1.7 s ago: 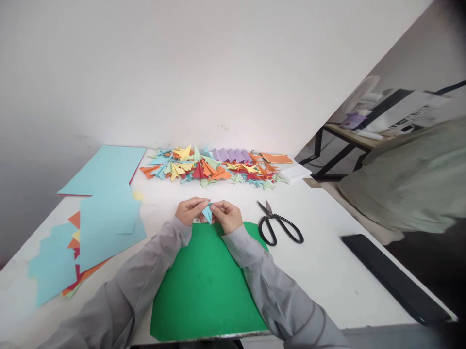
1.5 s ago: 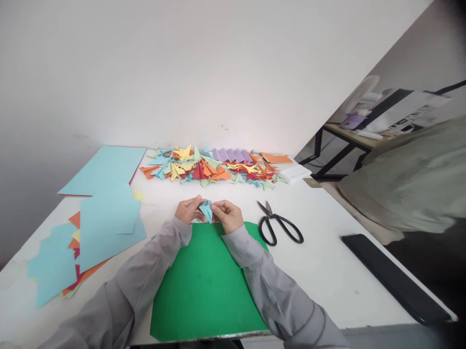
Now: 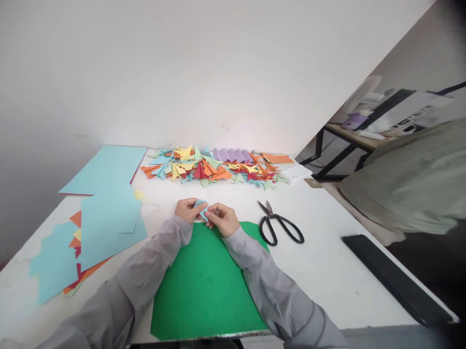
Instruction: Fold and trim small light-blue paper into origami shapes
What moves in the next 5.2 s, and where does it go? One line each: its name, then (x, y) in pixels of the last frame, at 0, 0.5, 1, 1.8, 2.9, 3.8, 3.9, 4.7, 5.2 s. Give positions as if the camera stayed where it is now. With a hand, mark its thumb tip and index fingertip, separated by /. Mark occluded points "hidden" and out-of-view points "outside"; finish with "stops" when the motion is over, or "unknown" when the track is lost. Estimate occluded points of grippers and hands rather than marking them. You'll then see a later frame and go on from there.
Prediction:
left hand: (210, 204)/(205, 210) (207, 202)/(204, 206) (203, 198)/(204, 204) (205, 200)/(205, 200) (211, 209)/(208, 209) (203, 201)/(204, 203) (203, 200)/(205, 204) (209, 208)/(207, 209) (209, 206)/(205, 208)

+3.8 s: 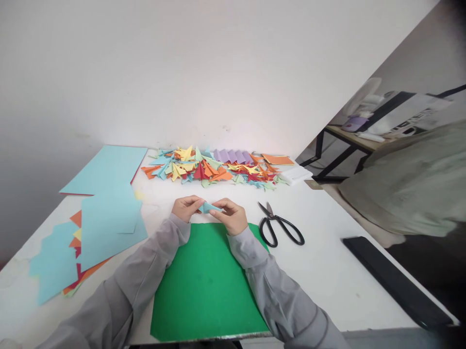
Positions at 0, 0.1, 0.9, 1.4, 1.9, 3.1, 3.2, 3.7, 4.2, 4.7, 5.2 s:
left hand: (204, 201)/(204, 204) (204, 200)/(205, 204) (210, 208)/(208, 210) (210, 206)/(206, 209) (211, 209)/(205, 212) stops
right hand: (208, 212)/(212, 206) (207, 212)/(212, 206) (209, 210)/(211, 212) (209, 208)/(213, 213) (210, 206)/(215, 217) (211, 208)/(212, 207) (210, 209)/(211, 207) (210, 209)/(211, 209) stops

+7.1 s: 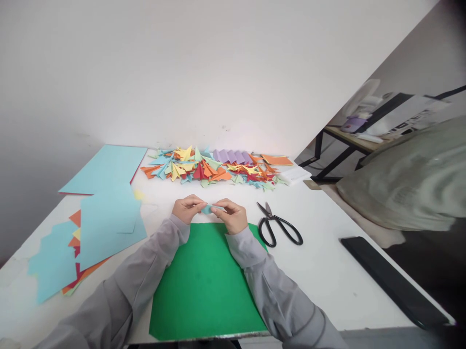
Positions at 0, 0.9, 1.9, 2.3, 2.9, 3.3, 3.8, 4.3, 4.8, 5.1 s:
left hand: (206, 204)/(207, 204) (208, 207)/(206, 205) (208, 207)/(206, 200) (210, 213)/(212, 203) (209, 208)/(208, 206) (208, 207)/(207, 206) (208, 207)/(206, 208) (210, 211)/(206, 206) (210, 207)/(206, 206) (209, 215)/(208, 195)
right hand: (210, 209)/(213, 206) (210, 208)/(213, 210) (210, 205)/(209, 206) (214, 203)/(213, 201) (209, 207)/(210, 207) (209, 208)/(211, 203) (212, 205)/(211, 211) (216, 201)/(215, 211) (211, 205)/(211, 208) (214, 203)/(215, 202)

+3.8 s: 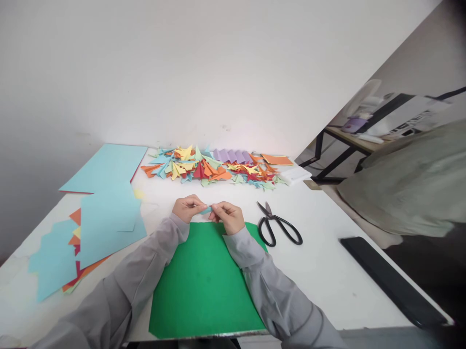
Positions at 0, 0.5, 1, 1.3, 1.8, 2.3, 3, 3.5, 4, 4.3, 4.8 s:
left hand: (208, 207)/(206, 208) (209, 210)/(206, 206) (210, 206)/(206, 206) (209, 214)/(208, 194) (209, 213)/(208, 200) (208, 214)/(209, 200) (208, 207)/(206, 205) (209, 209)/(211, 201) (208, 214)/(210, 199) (205, 207)/(208, 200) (211, 212)/(207, 203)
right hand: (212, 205)/(211, 211) (216, 200)/(215, 211) (211, 205)/(211, 208) (214, 203)/(215, 201) (214, 204)/(214, 201) (214, 204)/(214, 201) (209, 207)/(211, 207) (216, 205)/(214, 202) (215, 205)/(212, 202) (213, 205)/(210, 201) (211, 208)/(211, 196)

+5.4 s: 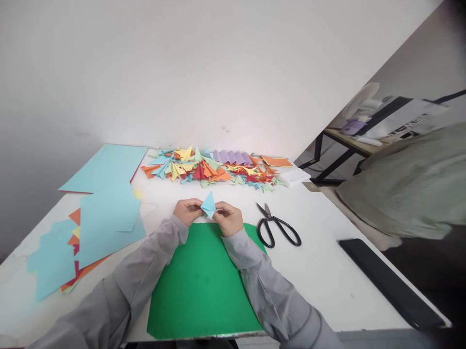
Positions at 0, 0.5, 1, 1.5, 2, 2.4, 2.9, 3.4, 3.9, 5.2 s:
small light-blue origami paper: (209, 206) (208, 209) (206, 218) (208, 216) (211, 213) (210, 212) (208, 216) (203, 220) (208, 212) (209, 213)
right hand: (208, 211)/(209, 210) (208, 209)/(210, 208) (204, 213)/(210, 216) (206, 211)/(211, 213) (209, 210)/(214, 210) (208, 207)/(212, 214) (204, 213)/(214, 220) (202, 216)/(212, 223) (208, 208)/(214, 219) (207, 210)/(204, 219)

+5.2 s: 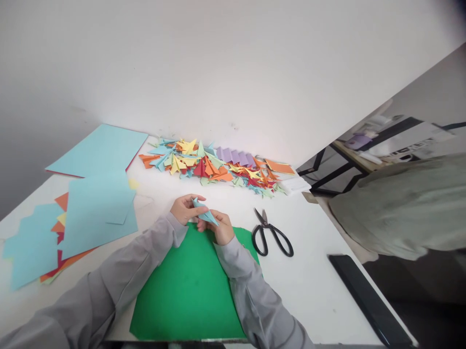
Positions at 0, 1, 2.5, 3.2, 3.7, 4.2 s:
left hand: (207, 208)/(204, 199) (209, 209)/(204, 205) (202, 200)/(200, 202) (204, 206)/(201, 205) stops

